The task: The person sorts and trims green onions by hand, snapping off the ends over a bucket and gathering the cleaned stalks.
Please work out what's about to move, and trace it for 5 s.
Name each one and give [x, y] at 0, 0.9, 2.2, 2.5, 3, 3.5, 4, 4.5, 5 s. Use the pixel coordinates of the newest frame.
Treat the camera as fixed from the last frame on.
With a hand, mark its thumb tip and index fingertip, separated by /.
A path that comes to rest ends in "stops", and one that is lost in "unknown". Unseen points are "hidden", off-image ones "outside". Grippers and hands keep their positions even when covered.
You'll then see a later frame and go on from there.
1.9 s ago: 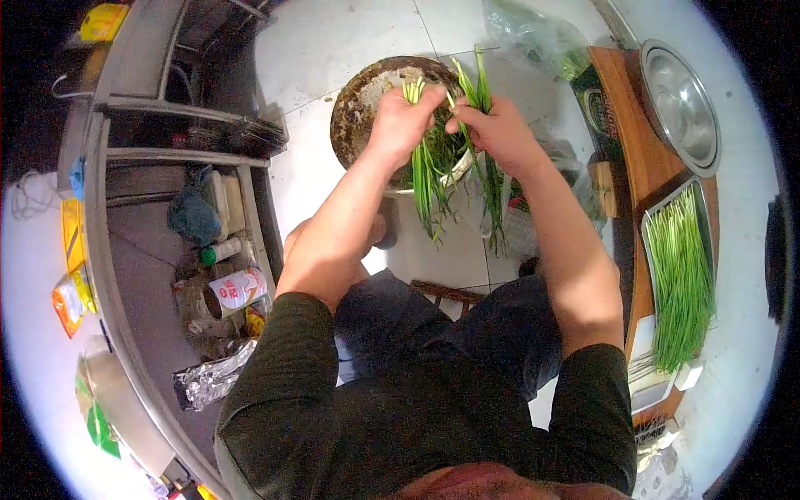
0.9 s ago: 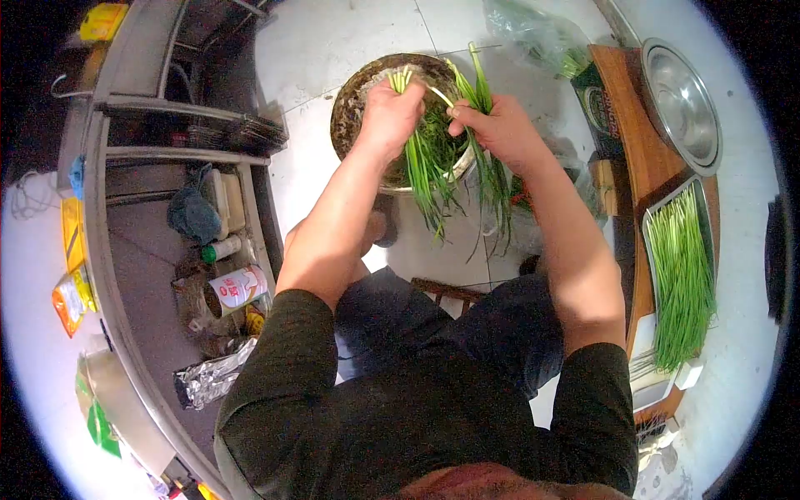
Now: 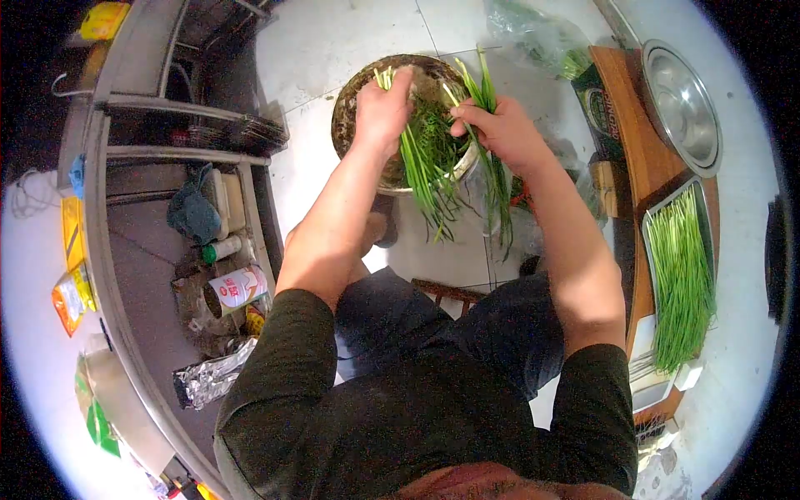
large bunch of green onions: [415, 157] [431, 159] [429, 154] [422, 157] [426, 152] [424, 154] [423, 153] [422, 153] [413, 147]
small bunch of green onions: [489, 137] [481, 135] [503, 126] [495, 118] [494, 126] [477, 125] [482, 127] [495, 128] [493, 128]
left hand: [411, 72]/[417, 82] [422, 74]/[429, 93] [444, 89]/[450, 100] [449, 97]/[446, 111] [436, 87]/[442, 101] [439, 89]/[437, 94] [436, 86]/[431, 99] [436, 88]/[435, 98] [418, 81]/[419, 88]
right hand: [459, 112]/[459, 122] [446, 110]/[443, 117] [475, 84]/[475, 88] [460, 92]/[459, 97] [460, 98]/[469, 106] [446, 123]/[457, 115] [454, 99]/[450, 114] [461, 102]/[465, 101] [462, 112]/[469, 106]

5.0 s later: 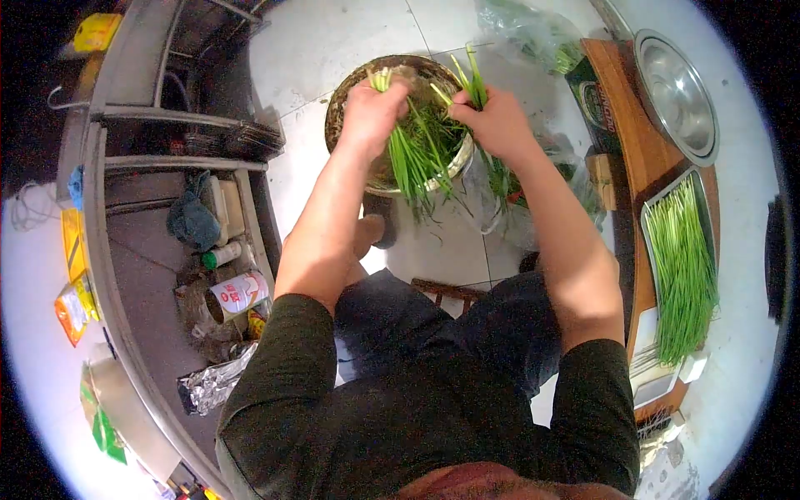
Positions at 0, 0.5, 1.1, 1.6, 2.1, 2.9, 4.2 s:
left hand: [407, 82]/[409, 89] [431, 93]/[430, 99] [418, 88]/[421, 97] [419, 86]/[420, 91] [427, 89]/[424, 100] [428, 92]/[424, 97] [422, 83]/[422, 87]

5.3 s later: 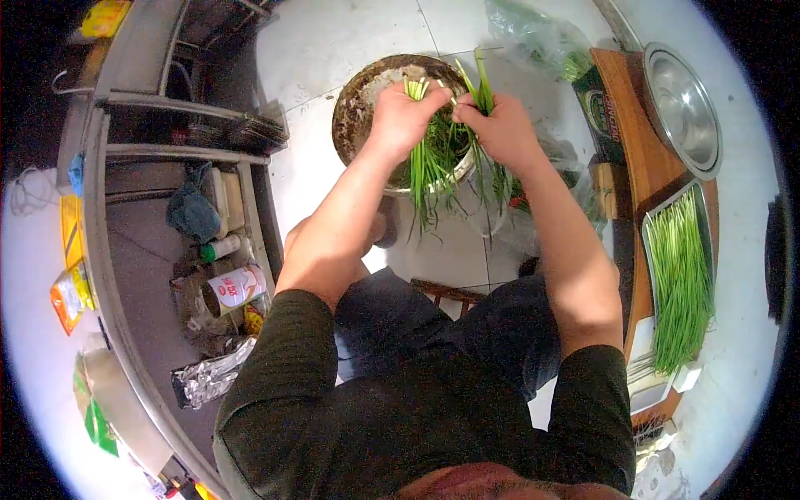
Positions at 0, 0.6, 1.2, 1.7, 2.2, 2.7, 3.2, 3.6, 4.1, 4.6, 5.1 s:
left hand: [446, 91]/[443, 95] [433, 85]/[432, 91] [427, 77]/[428, 90] [431, 81]/[432, 96] [432, 92]/[427, 94] [438, 83]/[438, 98] [439, 87]/[440, 96] [447, 93]/[446, 102] [403, 72]/[406, 79] [444, 91]/[442, 97] [433, 88]/[438, 93]
right hand: [461, 109]/[464, 110] [461, 115]/[459, 117] [460, 111]/[460, 119] [463, 106]/[466, 107] [466, 101]/[467, 105] [452, 117]/[454, 117] [475, 89]/[469, 94] [456, 107]/[465, 99] [468, 105]/[475, 102] [459, 108]/[464, 106] [457, 110]/[460, 111]

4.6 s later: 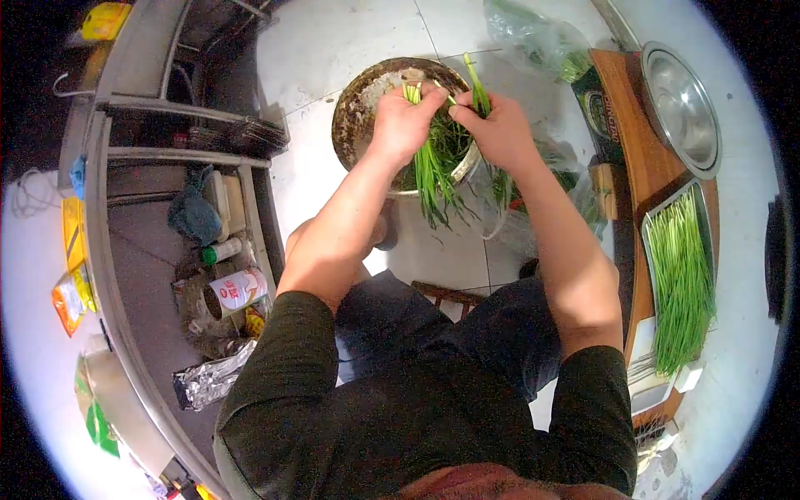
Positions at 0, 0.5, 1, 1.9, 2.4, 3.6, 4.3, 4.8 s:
small bunch of green onions: [488, 125] [486, 127] [489, 125] [489, 125] [487, 126] [488, 126] [478, 132] [460, 129]
left hand: [443, 94]/[440, 100] [431, 91]/[437, 96] [424, 86]/[422, 88] [415, 85]/[416, 94] [438, 85]/[435, 88] [444, 103]/[441, 105] [432, 82]/[436, 93] [443, 100]/[441, 106]
right hand: [458, 110]/[462, 108] [456, 112]/[458, 114] [457, 111]/[466, 108] [462, 103]/[468, 103] [459, 106]/[461, 114] [463, 111]/[466, 112] [447, 126]/[446, 123] [471, 93]/[472, 91]

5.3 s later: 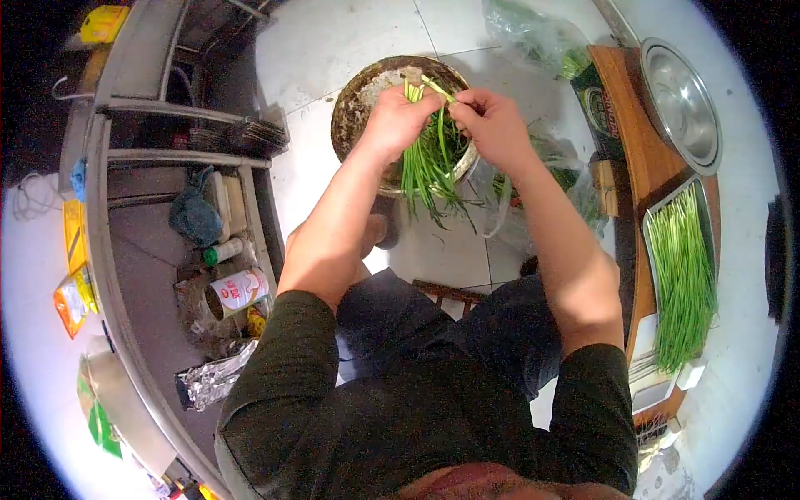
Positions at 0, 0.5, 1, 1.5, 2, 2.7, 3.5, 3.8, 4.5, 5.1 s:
small bunch of green onions: [472, 120] [478, 129] [467, 124] [473, 131] [472, 131] [464, 131] [464, 129] [466, 132] [445, 132] [455, 135]
left hand: [440, 98]/[439, 105] [412, 74]/[411, 84] [434, 91]/[434, 103] [417, 79]/[421, 87] [419, 79]/[419, 84] [426, 85]/[425, 100] [431, 89]/[428, 104] [420, 81]/[424, 94] [422, 80]/[429, 85] [419, 79]/[422, 87]
right hand: [452, 107]/[454, 104] [459, 100]/[456, 106] [449, 114]/[452, 123] [455, 107]/[441, 117] [460, 97]/[445, 104] [448, 111]/[445, 115] [447, 113]/[444, 114] [451, 110]/[438, 115] [463, 97]/[465, 102] [442, 120]/[443, 118]

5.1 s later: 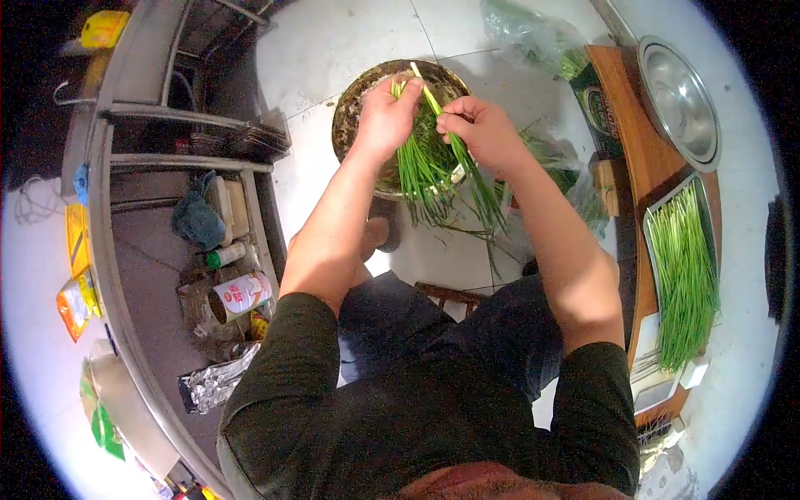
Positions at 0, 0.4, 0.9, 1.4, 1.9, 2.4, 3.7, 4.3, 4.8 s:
large bunch of green onions: [416, 156] [413, 155] [413, 153] [410, 155] [415, 155] [413, 156] [418, 155] [422, 142] [462, 152]
small bunch of green onions: [454, 137] [461, 133] [465, 118] [465, 120] [470, 117] [465, 123] [441, 126] [433, 124] hidden
left hand: [417, 82]/[420, 91] [394, 71]/[399, 81] [410, 77]/[414, 78] [390, 73]/[391, 79] [409, 77]/[413, 84] [405, 81]/[408, 87] [407, 71]/[415, 85] [405, 65]/[415, 79] [362, 72]/[367, 65]
right hand: [440, 122]/[441, 121] [444, 117]/[446, 119] [452, 109]/[458, 108] [453, 116]/[460, 111] [456, 112]/[466, 104] [455, 119]/[462, 111] [430, 130]/[434, 112] [408, 154]/[424, 122] [440, 150]/[434, 142]

